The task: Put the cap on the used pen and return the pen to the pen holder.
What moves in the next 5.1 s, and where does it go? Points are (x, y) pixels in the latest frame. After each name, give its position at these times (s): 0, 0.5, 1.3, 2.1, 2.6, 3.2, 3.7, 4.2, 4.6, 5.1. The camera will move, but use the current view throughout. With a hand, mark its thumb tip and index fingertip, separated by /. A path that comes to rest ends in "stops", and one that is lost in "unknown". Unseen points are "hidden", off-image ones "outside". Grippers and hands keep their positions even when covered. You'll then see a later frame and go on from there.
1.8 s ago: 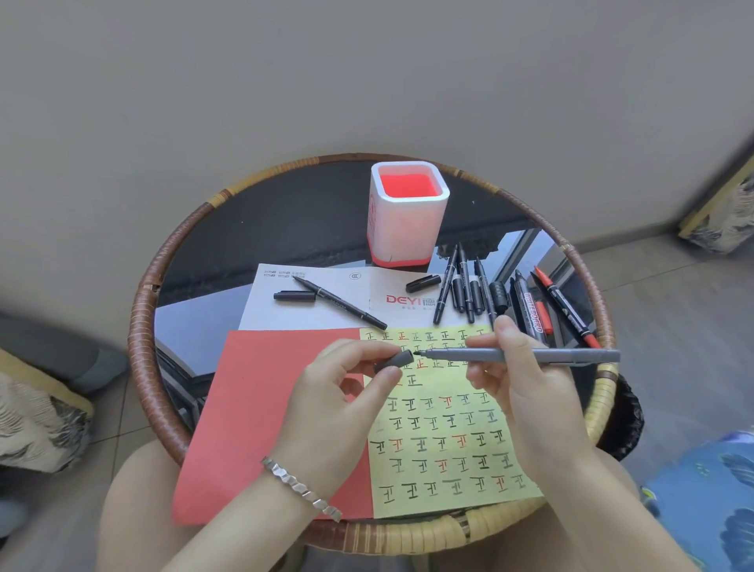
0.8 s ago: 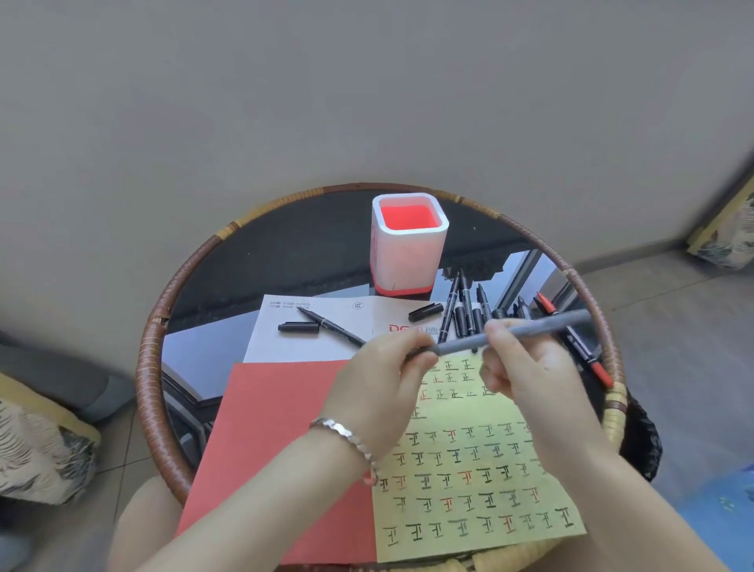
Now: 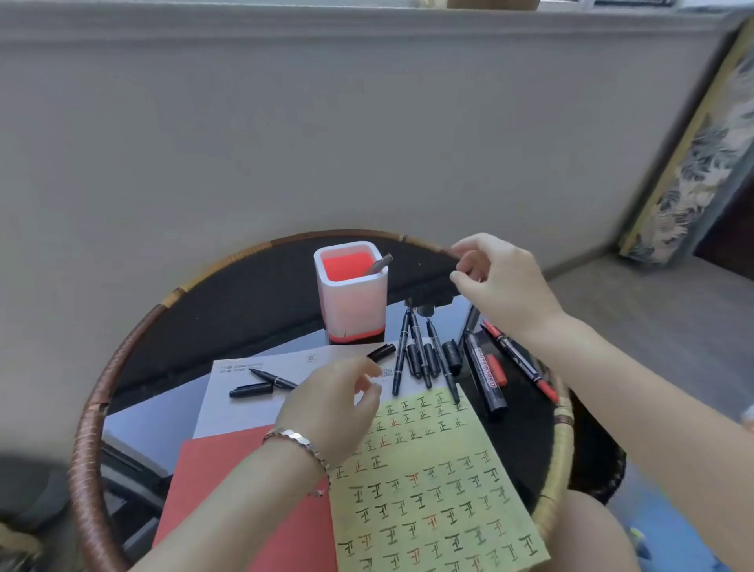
red and black marker: (521, 361) (523, 349) (516, 344) (414, 410) (413, 414) (421, 415) (413, 374) (353, 237) (348, 257) (344, 275)
red marker cap: (496, 369) (496, 369) (399, 340) (309, 378) (341, 386) (354, 383) (364, 350) (343, 219) (343, 245) (344, 270)
thick black marker: (484, 374) (484, 374) (484, 374) (484, 374) (484, 374) (484, 374) (484, 374) (531, 355) (526, 354) (552, 370)
thick black marker cap: (452, 356) (452, 356) (452, 356) (452, 356) (452, 356) (452, 356) (452, 356) (452, 356) (452, 356) (473, 338)
left hand: (378, 371)/(388, 358) (501, 358)/(498, 334) (389, 303)/(409, 346) (305, 365)/(292, 359) (348, 376)/(330, 372) (370, 379)/(347, 368) (365, 332)/(354, 330) (347, 217)/(346, 203) (395, 293)/(403, 257) (484, 333)/(478, 302)
right hand: (450, 266)/(445, 247) (526, 358)/(518, 343) (519, 367)/(509, 347) (410, 424)/(410, 411) (409, 428)/(407, 422) (402, 422)/(390, 400) (399, 382)/(392, 363) (520, 366)/(520, 333) (528, 365)/(511, 337) (555, 380)/(533, 353)

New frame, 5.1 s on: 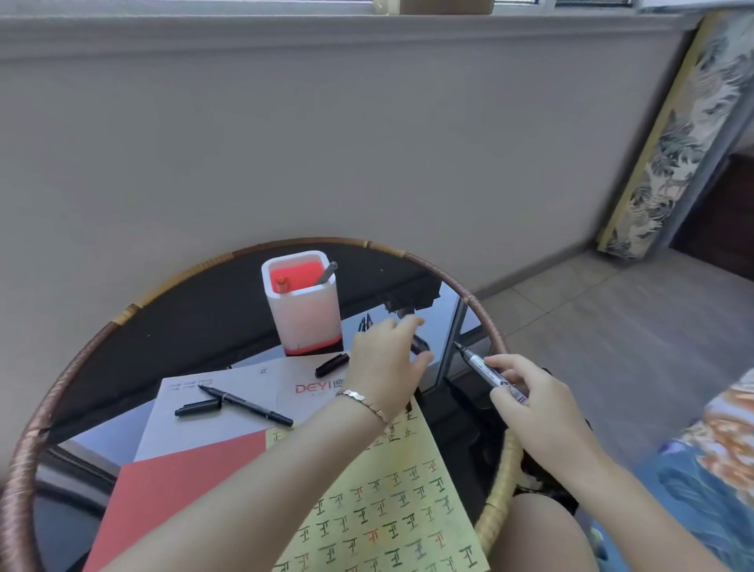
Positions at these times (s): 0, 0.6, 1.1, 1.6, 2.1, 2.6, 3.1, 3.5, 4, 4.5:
thick black marker: (491, 375) (355, 407) (308, 434) (304, 434) (318, 406) (570, 355) hidden hidden hidden hidden
thick black marker cap: (418, 346) (246, 397) (253, 412) (268, 406) (298, 374) (560, 324) hidden hidden hidden hidden
thin black pen: (379, 362) (379, 362) (379, 362) (379, 362) (379, 362) (379, 362) (478, 343) (440, 343) (326, 408) (317, 418)
black pen cap: (384, 367) (384, 367) (384, 367) (384, 367) (384, 367) (384, 367) (386, 358) (288, 355) (240, 391) (249, 393)
left hand: (428, 339)/(424, 309) (244, 376)/(256, 372) (253, 393)/(251, 393) (277, 405)/(277, 386) (316, 368)/(305, 354) (406, 368)/(397, 332) (402, 367)/(396, 332) (290, 336)/(307, 348) (240, 375)/(260, 376) (251, 377)/(266, 380)
right hand: (496, 385)/(475, 359) (354, 420)/(359, 399) (314, 450)/(313, 425) (305, 454)/(307, 429) (326, 412)/(323, 402) (551, 337)/(563, 322) (478, 351)/(475, 331) (463, 358)/(448, 337) (348, 420)/(348, 406) (342, 427)/(335, 420)

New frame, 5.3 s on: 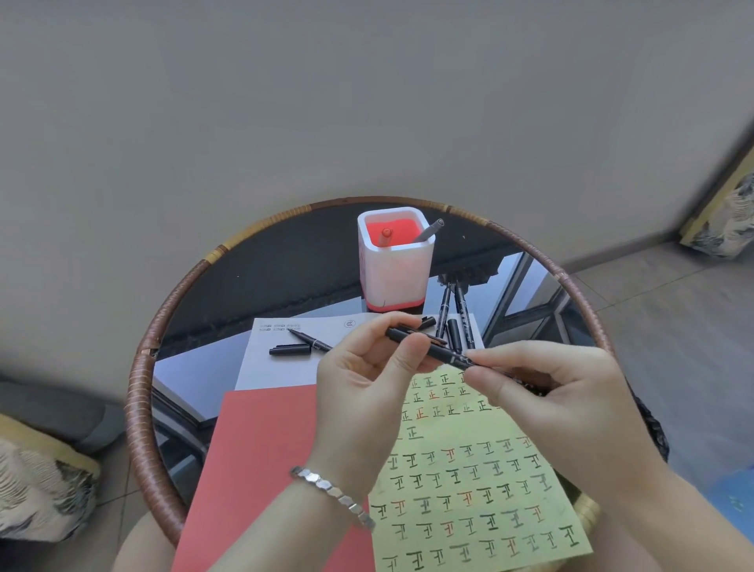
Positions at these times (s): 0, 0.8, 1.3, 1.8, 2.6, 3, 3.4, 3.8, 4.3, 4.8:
thin black pen: (477, 369) (344, 200) (378, 223) (402, 239) stops
thin black pen: (464, 315) (460, 307) (494, 306) (530, 336) (460, 376) (466, 383) (468, 377) (461, 364) (373, 325) (370, 207)
thin black pen: (443, 314) (443, 314) (443, 314) (443, 314) (443, 314) (443, 314) (443, 314) (443, 314) (443, 314) (451, 300)
black pen cap: (415, 342) (305, 190) (365, 215) (407, 232) stops
black pen cap: (455, 335) (455, 335) (455, 335) (457, 296) (347, 338) (366, 342) (397, 343) (421, 338) (314, 308) (355, 182)
left hand: (433, 339)/(434, 321) (310, 184)/(303, 168) (414, 265)/(431, 239) (478, 290)/(476, 290) (331, 313)/(360, 323) (370, 322)/(382, 330) (409, 327)/(392, 323) (433, 332)/(412, 314) (336, 293)/(311, 284) (367, 181)/(359, 170)
right hand: (451, 372)/(454, 369) (466, 327)/(463, 305) (502, 334)/(495, 304) (539, 358)/(525, 337) (454, 394)/(446, 380) (457, 400)/(447, 391) (455, 391)/(444, 353) (458, 373)/(453, 361) (412, 356)/(413, 321) (454, 326)/(451, 300)

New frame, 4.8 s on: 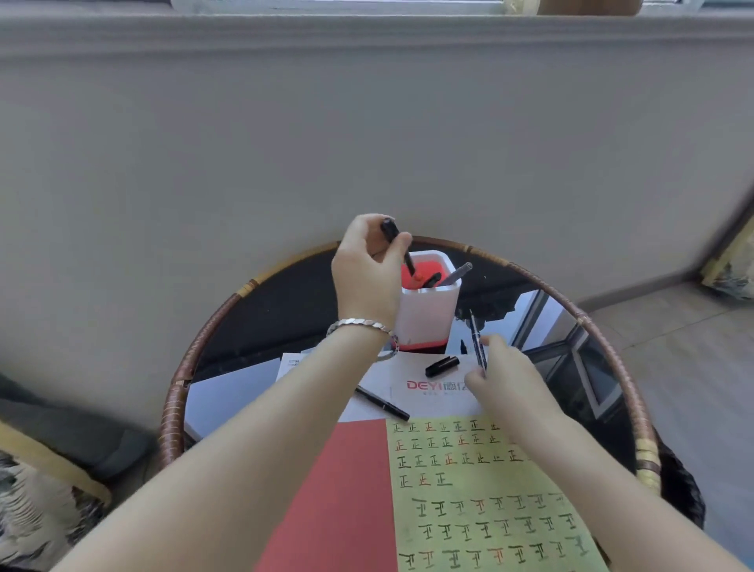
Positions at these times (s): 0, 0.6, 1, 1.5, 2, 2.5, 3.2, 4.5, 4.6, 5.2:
thin black pen: (404, 254) (407, 279) stops
thin black pen: (477, 342) (525, 385) (539, 395) (492, 414) (494, 428) (506, 422) (322, 325) (416, 267) stops
thin black pen: (379, 402) (379, 402) (379, 402) (379, 402) (379, 402) (379, 402) (379, 402) (424, 393) (424, 399) (482, 401)
black pen cap: (391, 231) (401, 271) stops
black pen cap: (442, 367) (446, 365) (445, 365) (377, 393) (394, 405) (435, 403) (270, 327) (412, 254) stops
black pen cap: (318, 386) (318, 386) (318, 386) (318, 386) (318, 386) (318, 386) (318, 386) (318, 386) (320, 388) (374, 377)
left hand: (403, 231)/(396, 222) (447, 361)/(446, 346) (442, 353)/(452, 352) (369, 382)/(378, 381) (394, 392)/(399, 395) (452, 400)/(453, 390) (274, 309)/(272, 309) (321, 384)/(329, 366) (320, 381)/(329, 369) (377, 367)/(388, 365)
right hand: (481, 369)/(477, 342) (548, 406)/(527, 382) (541, 411)/(533, 396) (493, 431)/(488, 424) (497, 450)/(483, 431) (492, 428)/(477, 404) (386, 383)/(392, 350) (453, 400)/(448, 407) (457, 402)/(449, 409) (488, 400)/(495, 406)

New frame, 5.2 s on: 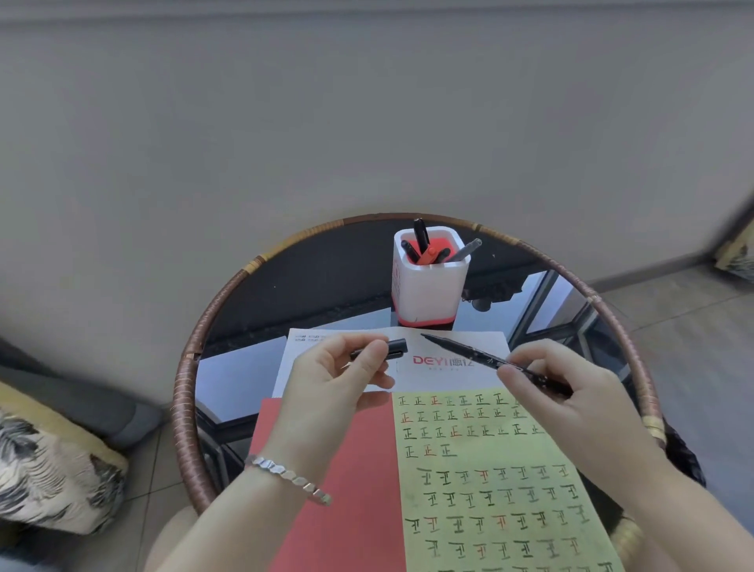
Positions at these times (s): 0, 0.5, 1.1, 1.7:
thin black pen: (495, 363) (522, 378) (536, 376) (453, 258)
black pen cap: (382, 350) (412, 365) (433, 363) (369, 256)
left hand: (384, 341)/(395, 339) (419, 358)/(430, 356) (449, 363)/(458, 361) (385, 244)/(389, 231)
right hand: (495, 374)/(502, 380) (501, 393)/(506, 390) (473, 391)/(468, 376) (451, 360)/(443, 337)

